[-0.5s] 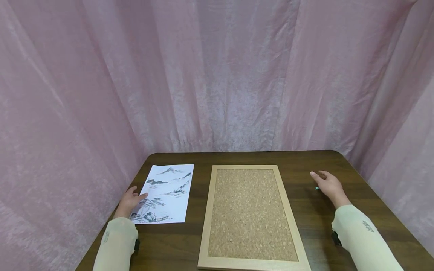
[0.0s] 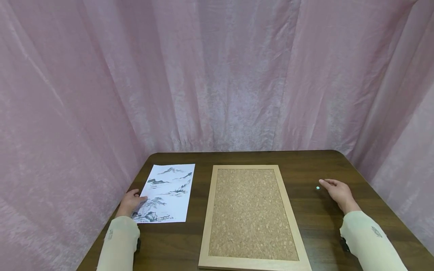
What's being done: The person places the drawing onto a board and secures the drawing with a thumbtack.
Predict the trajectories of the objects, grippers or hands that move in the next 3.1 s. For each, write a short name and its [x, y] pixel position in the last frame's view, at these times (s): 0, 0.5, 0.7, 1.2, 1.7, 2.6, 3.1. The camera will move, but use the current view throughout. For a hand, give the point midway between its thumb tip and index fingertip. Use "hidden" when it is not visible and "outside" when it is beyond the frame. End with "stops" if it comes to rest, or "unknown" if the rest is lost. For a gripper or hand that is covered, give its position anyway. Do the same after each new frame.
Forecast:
ink landscape drawing on white paper: [166, 190] [166, 190] [166, 190] [166, 191] [165, 191] [168, 171] [179, 163]
left hand: [140, 194] [140, 194] [141, 194] [141, 195] [139, 193] [145, 177] [156, 170]
right hand: [320, 179] [316, 185] stops

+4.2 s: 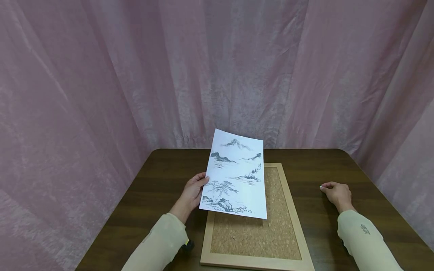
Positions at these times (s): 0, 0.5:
small mint-green thumbtack: [321, 187] [315, 169]
right hand: [319, 187] [313, 169]

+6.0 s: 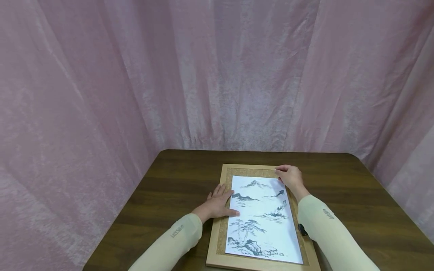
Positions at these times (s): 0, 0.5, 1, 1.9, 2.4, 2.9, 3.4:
small mint-green thumbtack: [276, 170] [262, 173] [254, 179] stops
right hand: [273, 170] [259, 174] [252, 178] stops

